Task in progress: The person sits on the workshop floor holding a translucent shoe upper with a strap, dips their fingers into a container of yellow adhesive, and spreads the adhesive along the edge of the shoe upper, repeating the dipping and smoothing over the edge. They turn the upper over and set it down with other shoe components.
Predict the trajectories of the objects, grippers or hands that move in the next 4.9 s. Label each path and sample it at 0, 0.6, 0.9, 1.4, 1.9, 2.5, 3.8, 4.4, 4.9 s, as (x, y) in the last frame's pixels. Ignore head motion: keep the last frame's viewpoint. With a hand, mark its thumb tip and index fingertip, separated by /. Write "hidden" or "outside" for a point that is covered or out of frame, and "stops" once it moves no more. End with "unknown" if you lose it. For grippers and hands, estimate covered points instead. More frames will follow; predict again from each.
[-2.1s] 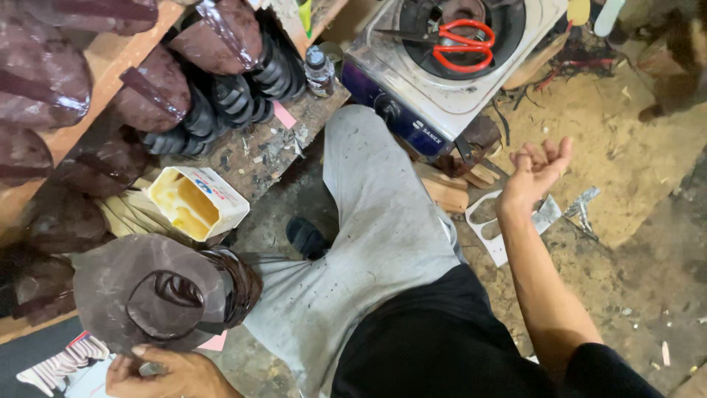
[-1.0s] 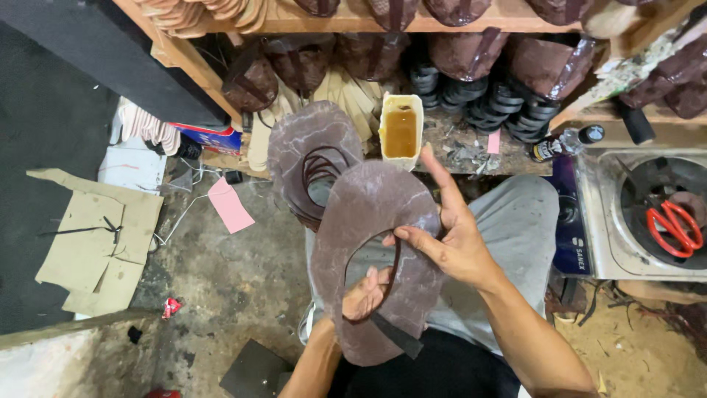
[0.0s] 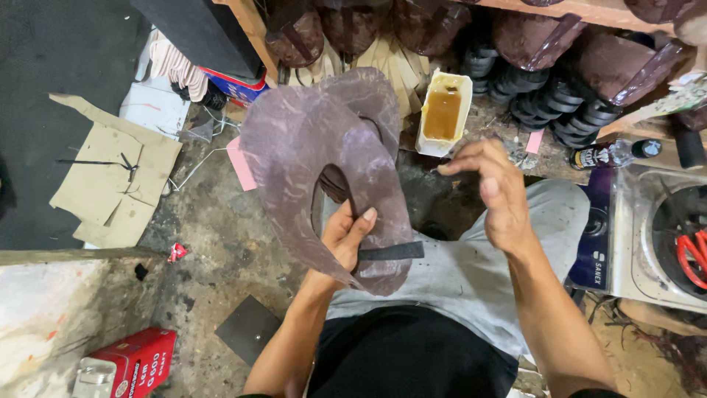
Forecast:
translucent brown shoe upper with strap: (329, 186) (369, 205) (375, 204) (378, 238) (396, 245) (415, 256) (387, 288) (423, 288) (410, 275)
left hand: (375, 210)/(385, 195) (397, 216)/(405, 192) (398, 218)/(397, 192) (396, 209)/(380, 182) (391, 219)/(391, 215) (390, 214)/(397, 194) (371, 218)/(373, 197) (417, 232)/(419, 205) (388, 218)/(392, 193)
right hand: (489, 185)/(448, 172) (524, 265)/(452, 209) (502, 264)/(451, 202) (489, 274)/(445, 216) (501, 279)/(466, 222) (449, 277)/(445, 233) (443, 142)/(469, 139) (512, 259)/(456, 225) (518, 303)/(444, 267)

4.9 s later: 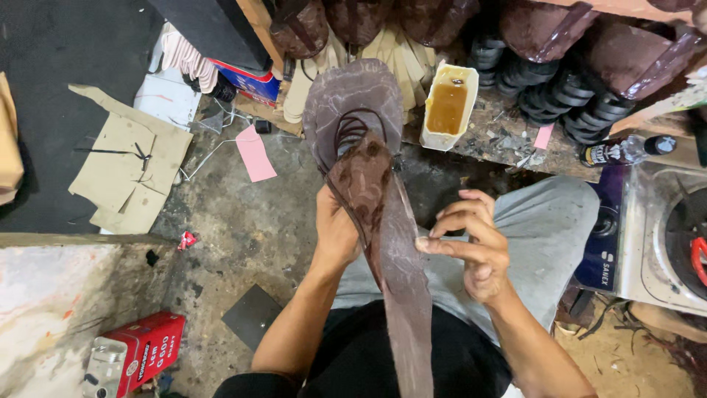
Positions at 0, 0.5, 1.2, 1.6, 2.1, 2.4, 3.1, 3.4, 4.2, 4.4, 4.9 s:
translucent brown shoe upper with strap: (389, 249) (356, 265) (388, 248) (383, 242) (391, 246) (385, 240) (377, 222) (373, 222) (350, 225) (351, 226) (363, 236)
left hand: (369, 190)/(374, 167) (342, 189)/(354, 171) (387, 202)/(370, 163) (388, 208)/(347, 161) (401, 213)/(378, 158) (391, 196)/(369, 157) (387, 188)/(398, 170) (398, 206)/(405, 199) (378, 200)/(390, 188) (379, 201)/(387, 192) (392, 214)/(402, 195)
right hand: (486, 269)/(420, 238) (420, 132)/(443, 108) (510, 216)/(440, 185) (510, 251)/(439, 206) (499, 245)/(440, 199) (498, 251)/(432, 207) (428, 225)/(464, 159) (445, 204)/(440, 180) (451, 218)/(428, 197) (450, 214)/(432, 195) (450, 202)/(423, 187)

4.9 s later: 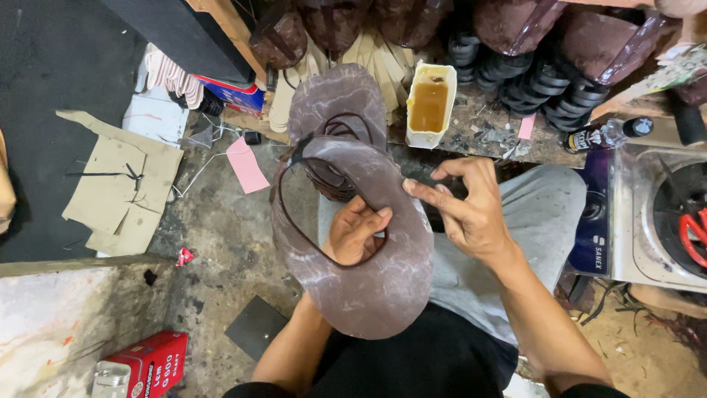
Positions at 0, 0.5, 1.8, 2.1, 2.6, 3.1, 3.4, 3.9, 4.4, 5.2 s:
translucent brown shoe upper with strap: (356, 238) (351, 247) (341, 220) (327, 223) (332, 231) (318, 245) (313, 246) (314, 247) (315, 248) (329, 241)
left hand: (382, 214)/(391, 194) (384, 240)/(364, 190) (372, 204)/(383, 191) (359, 199)/(366, 187) (364, 209)/(379, 202) (352, 213)/(366, 202) (340, 204)/(358, 198) (335, 200)/(349, 196) (351, 223)/(354, 203) (363, 206)/(372, 194)
right hand: (437, 197)/(409, 184) (404, 126)/(421, 102) (504, 190)/(423, 199) (502, 189)/(423, 195) (423, 197)/(416, 163) (445, 190)/(415, 171) (443, 193)/(408, 174) (428, 194)/(402, 182) (393, 134)/(427, 119) (489, 201)/(414, 195)

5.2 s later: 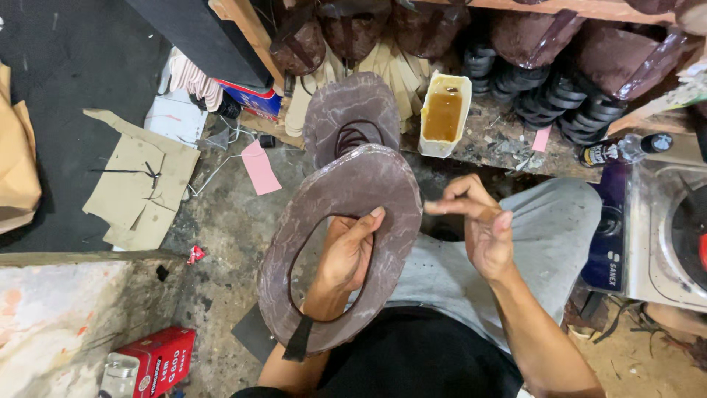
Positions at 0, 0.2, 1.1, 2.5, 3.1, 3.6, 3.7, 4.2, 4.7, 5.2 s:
translucent brown shoe upper with strap: (342, 245) (345, 245) (386, 241) (364, 221) (351, 213) (342, 229) (346, 224) (382, 197) outside outside
translucent brown shoe upper with strap: (350, 116) (350, 116) (350, 116) (350, 116) (350, 116) (350, 116) (350, 116) (350, 116) (402, 131) (336, 118)
left hand: (378, 212)/(387, 202) (379, 212)/(390, 201) (416, 232)/(415, 231) (386, 199)/(385, 212) (373, 192)/(365, 212) (398, 229)/(405, 207) (403, 229)/(412, 208) (412, 175)/(403, 173) (377, 165)/(371, 135) (312, 147)/(293, 120)
right hand: (504, 214)/(428, 203) (487, 219)/(425, 192) (435, 156)/(446, 111) (464, 266)/(414, 221) (448, 293)/(413, 244) (478, 233)/(439, 182) (470, 222)/(440, 179) (438, 272)/(526, 220) outside outside

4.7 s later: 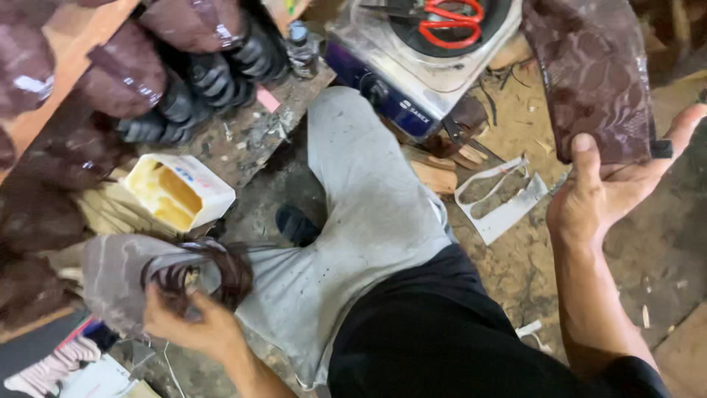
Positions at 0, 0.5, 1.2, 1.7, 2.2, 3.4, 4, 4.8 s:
translucent brown shoe upper with strap: (591, 80) (552, 137) (505, 152) stops
translucent brown shoe upper with strap: (138, 282) (134, 283) (146, 282) (139, 285) (190, 337) outside outside (150, 395)
left hand: (191, 288)/(149, 286) (160, 312)/(116, 324) (144, 314)/(126, 329) (126, 329)/(122, 344) (171, 342)/(157, 348) (226, 331)/(217, 310) (224, 324)/(209, 296) (213, 326)/(207, 310)
right hand: (572, 148)/outside (552, 138)/(612, 159) (479, 170)/(544, 171) (492, 136)/(551, 116) (279, 294)/(260, 157) (171, 233)/(188, 187) (208, 319)/(189, 298) (226, 330)/(205, 309)

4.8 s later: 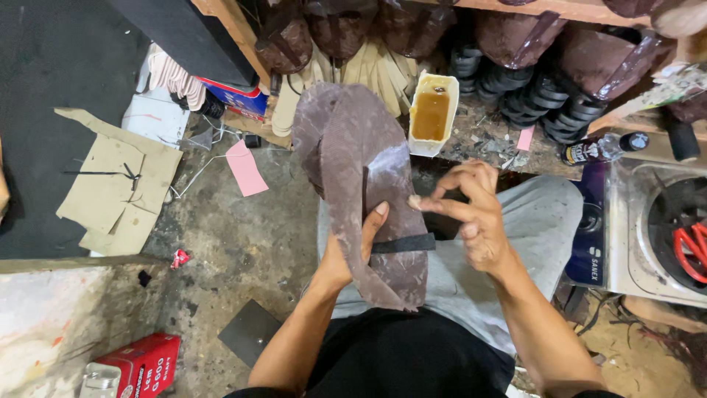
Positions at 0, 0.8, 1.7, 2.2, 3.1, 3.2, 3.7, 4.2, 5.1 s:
translucent brown shoe upper with strap: (373, 199) (369, 192) (379, 203) (389, 211) (354, 220) (323, 221) (349, 226) (344, 248) (344, 249)
left hand: (385, 207)/(382, 193) (375, 200)/(366, 218) (388, 215)/(380, 193) (397, 226)/(390, 197) (364, 224)/(345, 191) (363, 215)/(361, 203) (390, 212)/(395, 209) (394, 216)/(397, 215) (395, 219)/(398, 218)
right hand: (467, 231)/(419, 197) (454, 240)/(420, 204) (455, 228)/(431, 194) (438, 230)/(417, 196) (397, 139)/(433, 134) (407, 135)/(436, 132) (493, 222)/(441, 202) (490, 227)/(437, 209) (493, 226)/(437, 207)

